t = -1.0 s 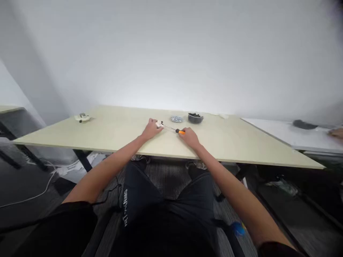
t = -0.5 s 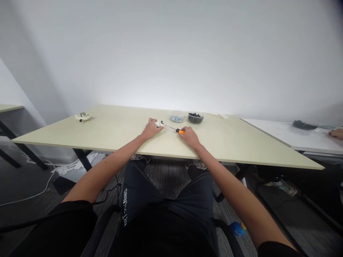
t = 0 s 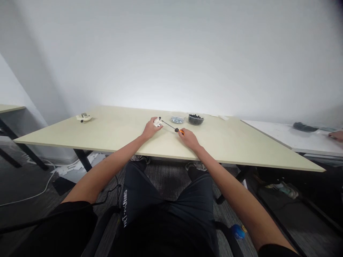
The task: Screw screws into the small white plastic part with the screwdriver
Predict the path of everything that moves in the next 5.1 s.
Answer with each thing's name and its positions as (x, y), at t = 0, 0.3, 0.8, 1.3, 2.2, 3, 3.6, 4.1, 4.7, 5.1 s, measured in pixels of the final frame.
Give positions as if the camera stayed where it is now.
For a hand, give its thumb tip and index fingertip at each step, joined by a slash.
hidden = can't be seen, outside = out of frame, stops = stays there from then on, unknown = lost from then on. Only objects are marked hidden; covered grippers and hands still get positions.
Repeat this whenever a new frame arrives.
left hand: (162, 126)/(158, 118) (157, 120)/(154, 119) (156, 119)/(154, 119) (161, 127)/(156, 117) stops
right hand: (179, 132)/(180, 134) (180, 132)/(180, 133) (180, 132)/(180, 133) (180, 132)/(180, 133) (180, 132)/(180, 133) (180, 132)/(179, 131) (181, 134)/(182, 131) (183, 127)/(186, 125) (184, 125)/(183, 129) (185, 125)/(187, 125)

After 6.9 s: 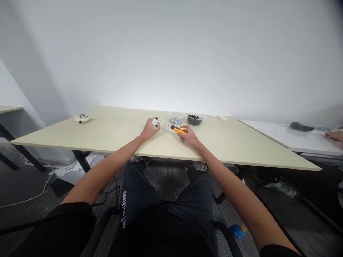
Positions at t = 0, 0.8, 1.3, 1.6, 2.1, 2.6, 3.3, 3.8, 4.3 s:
left hand: (159, 127)/(156, 118) (156, 119)/(153, 119) (155, 120)/(152, 119) (154, 121)/(150, 118) (153, 123)/(145, 117) (156, 124)/(150, 118) stops

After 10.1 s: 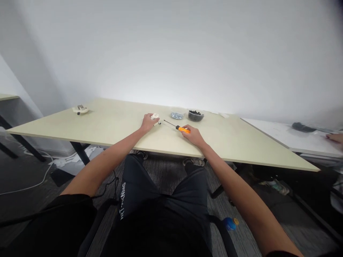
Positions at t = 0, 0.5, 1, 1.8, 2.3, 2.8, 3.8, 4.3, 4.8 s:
small white plastic part: (156, 121) (156, 124) (158, 124) (163, 122) stops
orange and black screwdriver: (177, 127) (176, 129) (187, 132) stops
right hand: (183, 133)/(182, 130) (182, 133)/(180, 128) (167, 125)/(168, 120) (168, 125)/(169, 124) (169, 124)/(170, 122) (170, 122)/(172, 120) stops

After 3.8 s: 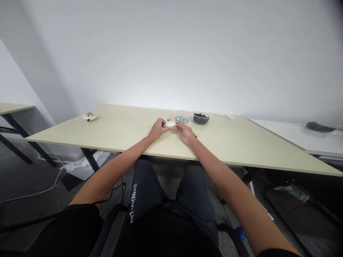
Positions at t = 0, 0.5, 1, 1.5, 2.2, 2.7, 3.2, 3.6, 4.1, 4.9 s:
small white plastic part: (170, 124) (171, 123) (170, 124) (169, 126) (169, 129) (171, 127) (163, 121) stops
orange and black screwdriver: (195, 136) (195, 136) (195, 136) (182, 131) (185, 125) (182, 125) (179, 126) (175, 127) stops
left hand: (170, 128)/(165, 124) (171, 128)/(165, 125) (170, 128)/(166, 125) (170, 129)/(166, 127) (169, 130)/(168, 121) (170, 132)/(170, 123) (161, 127)/(161, 115) (160, 125)/(157, 113) stops
right hand: (177, 124)/(178, 125) (176, 124)/(178, 125) (176, 125)/(176, 125) (184, 130)/(185, 127) (186, 130)/(187, 129) (179, 126)/(179, 131) (178, 129)/(179, 130) (175, 131)/(177, 132) stops

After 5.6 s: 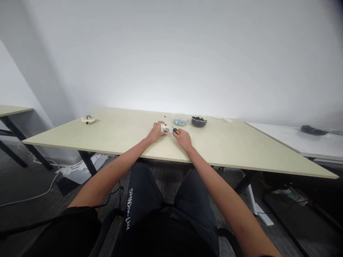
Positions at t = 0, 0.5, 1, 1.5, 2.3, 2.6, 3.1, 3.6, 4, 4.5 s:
left hand: (165, 134)/(164, 124) (163, 130)/(162, 122) (157, 128)/(159, 120) (156, 128)/(160, 120) (156, 129)/(160, 121) (156, 129)/(160, 121) (159, 126)/(160, 123) unknown

